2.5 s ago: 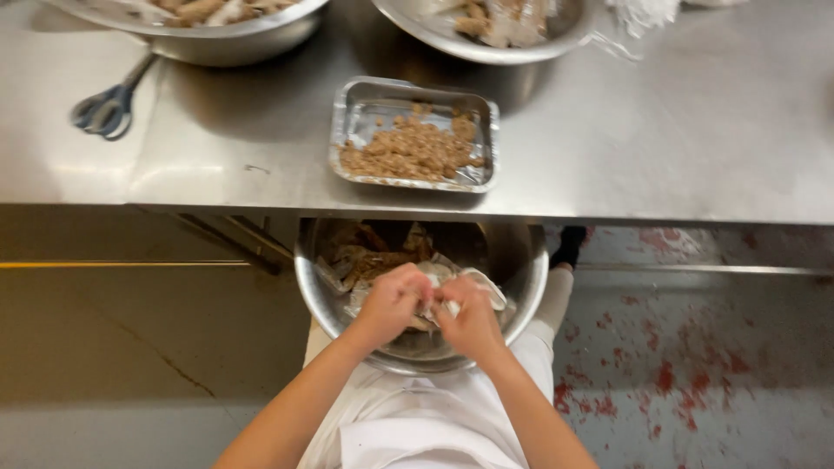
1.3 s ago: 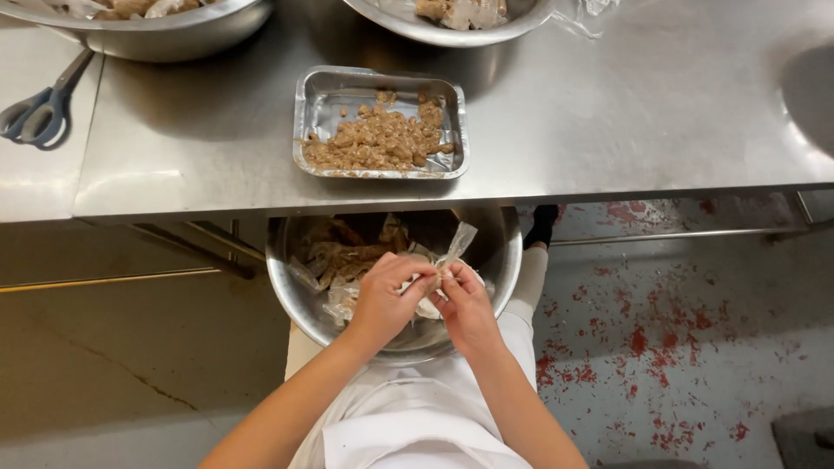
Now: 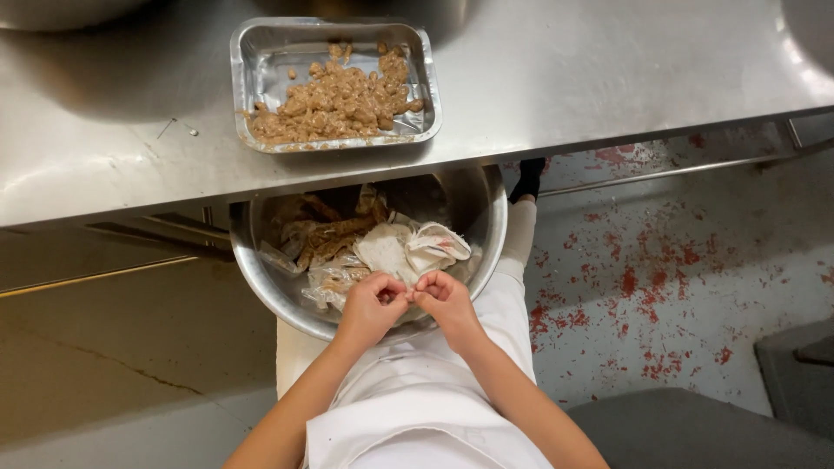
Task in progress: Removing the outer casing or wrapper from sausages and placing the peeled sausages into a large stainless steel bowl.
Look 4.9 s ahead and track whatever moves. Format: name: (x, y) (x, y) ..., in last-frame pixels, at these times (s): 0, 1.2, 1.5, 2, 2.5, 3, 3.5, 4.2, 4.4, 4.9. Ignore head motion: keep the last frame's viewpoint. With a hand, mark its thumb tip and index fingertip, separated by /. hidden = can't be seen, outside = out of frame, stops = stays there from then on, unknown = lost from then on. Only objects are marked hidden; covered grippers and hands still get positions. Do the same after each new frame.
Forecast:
white cloth: (412, 249) (436, 251) (429, 265) (404, 254) stops
sausage in clear casing: (410, 297) (444, 273) (458, 292) outside hidden hidden hidden hidden hidden hidden
sausage in clear casing: hidden hidden hidden hidden hidden hidden hidden (381, 261) (381, 318) (416, 304)
left hand: (405, 299)/(405, 294) (448, 256)/(450, 254) (421, 226)/(420, 219) (243, 124)/(217, 55) (331, 247)/(338, 224) (380, 275)/(393, 268) (382, 270)/(395, 266) (383, 245)/(396, 236) (352, 222)/(360, 239) (405, 293)/(422, 272)
right hand: (411, 294)/(417, 284) (448, 274)/(439, 276) (465, 275)/(452, 278) (435, 292)/(425, 279) (418, 311)/(407, 307) (409, 275)/(403, 245) (399, 270)/(377, 273) (397, 250)/(384, 254) (386, 282)/(382, 293) (405, 278)/(400, 293)

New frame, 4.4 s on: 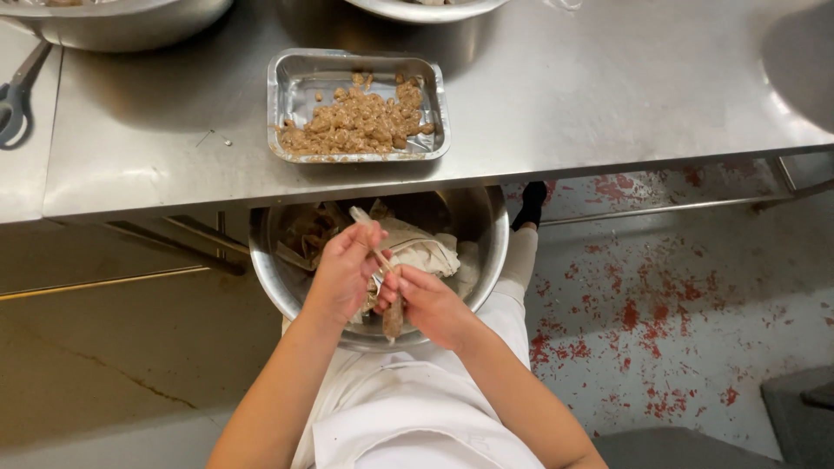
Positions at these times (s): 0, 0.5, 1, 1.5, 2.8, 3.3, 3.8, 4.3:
white cloth: (418, 253) (418, 253) (418, 253) (418, 253) (418, 253) (418, 253) (422, 261) (453, 266)
sausage in clear casing: (392, 313) (424, 303) (442, 321) (496, 289) (410, 295) (411, 300) (456, 292) (474, 284)
left hand: (370, 224)/(376, 240) (415, 290)/(431, 271) (443, 319)/(425, 313) (292, 199)/(289, 151) (402, 295)/(401, 294) (408, 298)/(410, 293) (409, 274)/(410, 269) (457, 238)/(465, 240)
right hand: (399, 279)/(394, 289) (414, 281)/(409, 295) (448, 318)/(449, 331) (487, 280)/(474, 287) (417, 286)/(414, 276) (418, 298)/(410, 290) (462, 268)/(449, 269) (467, 275)/(460, 274)

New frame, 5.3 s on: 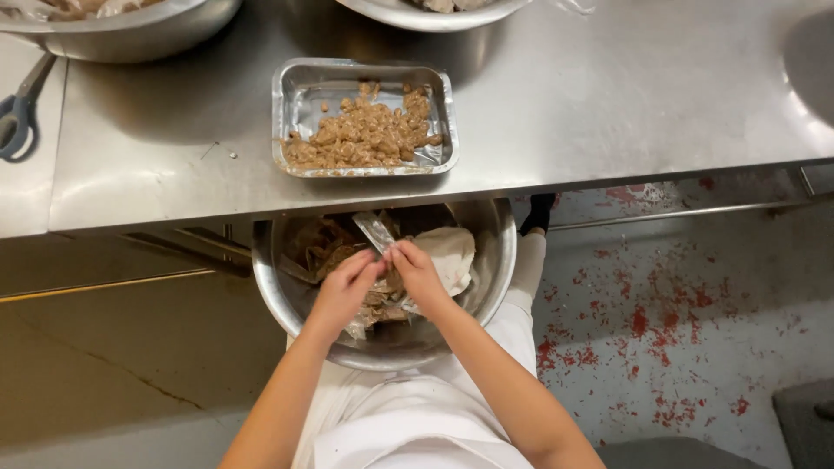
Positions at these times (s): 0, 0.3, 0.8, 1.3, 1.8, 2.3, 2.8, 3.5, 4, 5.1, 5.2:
sausage in clear casing: (391, 264) (396, 319) (403, 327) (427, 310) (538, 287) (451, 306) (413, 295) (414, 288) (425, 296) (451, 308) (454, 313)
left hand: (377, 269)/(376, 259) (362, 233)/(374, 253) (398, 333)/(413, 306) (411, 320)/(411, 316) (329, 162)/(340, 140) (335, 206)/(359, 153) (407, 280)/(429, 282) (408, 290)/(413, 301) (418, 297)/(418, 291) (448, 278)/(446, 279) (446, 260)/(452, 257)
right hand: (393, 250)/(384, 260) (394, 293)/(391, 299) (401, 306)/(389, 315) (430, 313)/(428, 330) (541, 266)/(525, 277) (445, 280)/(432, 295) (415, 293)/(401, 294) (432, 280)/(429, 278) (430, 292)/(428, 289) (448, 296)/(444, 297) (460, 285)/(452, 290)

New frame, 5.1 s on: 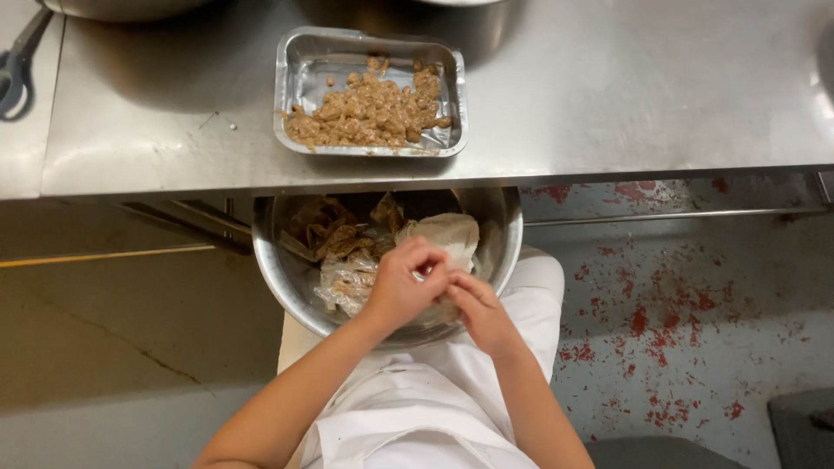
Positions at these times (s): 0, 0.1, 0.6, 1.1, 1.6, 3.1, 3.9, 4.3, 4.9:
white cloth: (443, 240) (451, 247) (469, 257) (423, 231) stops
sausage in clear casing: (450, 300) (452, 305) (463, 289) (444, 258) hidden hidden hidden hidden hidden
sausage in clear casing: hidden hidden hidden hidden (373, 289) (468, 281) (395, 256) (405, 271) (417, 304)
left hand: (448, 268)/(446, 269) (447, 250)/(454, 248) (461, 253)/(460, 252) (458, 277)/(452, 228) (326, 259)/(328, 247) (405, 228)/(407, 227) (410, 277)/(421, 303) (412, 274)/(412, 253) (415, 289)/(413, 283)
right hand: (448, 287)/(443, 288) (461, 277)/(451, 281) (464, 267)/(456, 273) (463, 247)/(451, 238) (371, 299)/(372, 295) (467, 270)/(456, 283) (428, 245)/(421, 244) (416, 279)/(414, 271) (420, 283)/(423, 274)

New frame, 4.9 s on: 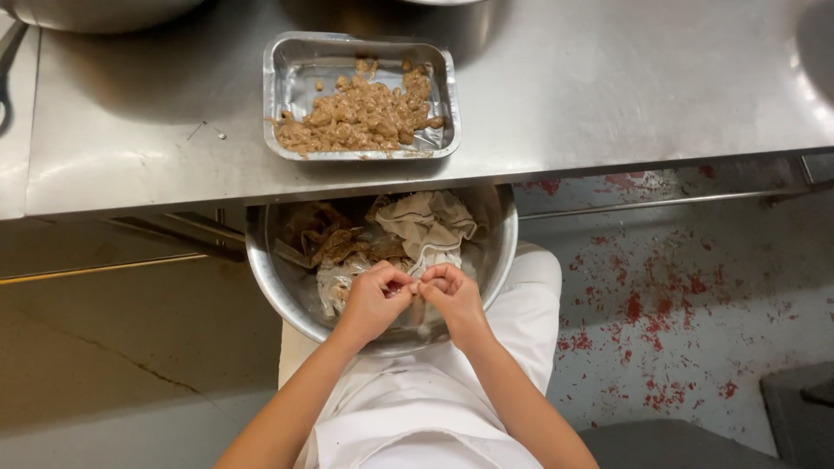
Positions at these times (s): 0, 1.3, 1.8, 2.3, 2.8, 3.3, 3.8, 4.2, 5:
sausage in clear casing: (417, 306) (469, 286) hidden hidden hidden hidden hidden hidden hidden
sausage in clear casing: hidden hidden hidden (394, 272) (395, 322) (417, 291) (505, 280) (442, 272) (402, 296)
left hand: (414, 291)/(413, 284) (466, 245)/(469, 245) (369, 254)/(394, 237) (383, 274)/(380, 251) (344, 214)/(353, 234) (397, 280)/(413, 260) (341, 175)/(353, 169) (345, 259)/(338, 213) (325, 175)/(343, 172)
right hand: (420, 284)/(422, 275) (466, 279)/(460, 285) (409, 260)/(394, 255) (393, 248)/(386, 253) (399, 288)/(395, 304) (403, 270)/(390, 278) (503, 266)/(492, 282) (428, 262)/(425, 269) (422, 276)/(418, 275)

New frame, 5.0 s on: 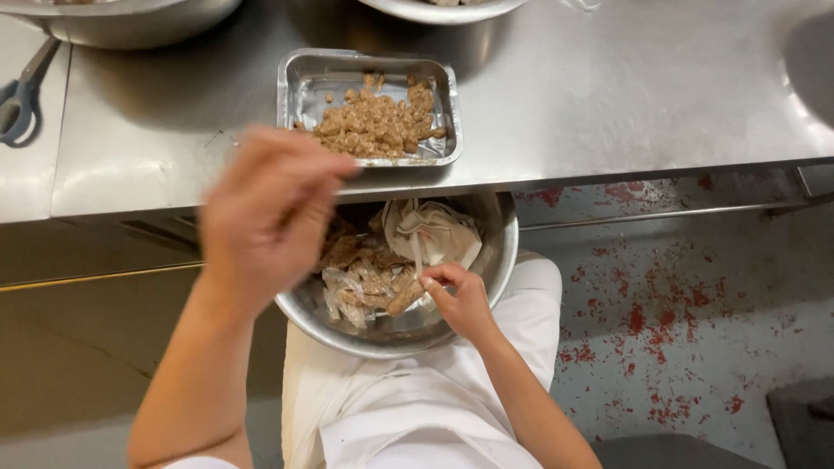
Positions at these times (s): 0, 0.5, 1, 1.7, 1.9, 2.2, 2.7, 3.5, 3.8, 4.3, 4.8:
white cloth: (433, 233) (433, 233) (433, 233) (433, 233) (433, 233) (449, 234) (466, 245) (429, 245) stops
sausage in clear casing: (405, 298) (410, 306) (416, 298) (422, 316) (447, 300) (470, 298) (467, 280) hidden hidden hidden hidden
sausage in clear casing: hidden hidden hidden hidden hidden hidden hidden (354, 299) (384, 285) (399, 323) (414, 302)
left hand: (335, 174)/(351, 171) (316, 153)/(312, 115) (419, 293)/(421, 284) (420, 306)/(422, 304) (444, 293)/(443, 293) (430, 251)/(430, 251) (464, 255)/(465, 252) (265, 194)/(247, 143) (385, 260)/(391, 250) (367, 244)/(375, 258) (399, 287)/(414, 262)
right hand: (424, 279)/(420, 279) (426, 292)/(421, 290) (423, 286)/(422, 281) (425, 308)/(426, 304) (446, 295)/(440, 294) (477, 272)/(467, 273) (465, 267)/(456, 271) (349, 297)/(359, 304) (385, 262)/(378, 268) (395, 290)/(394, 303) (405, 277)/(397, 291)

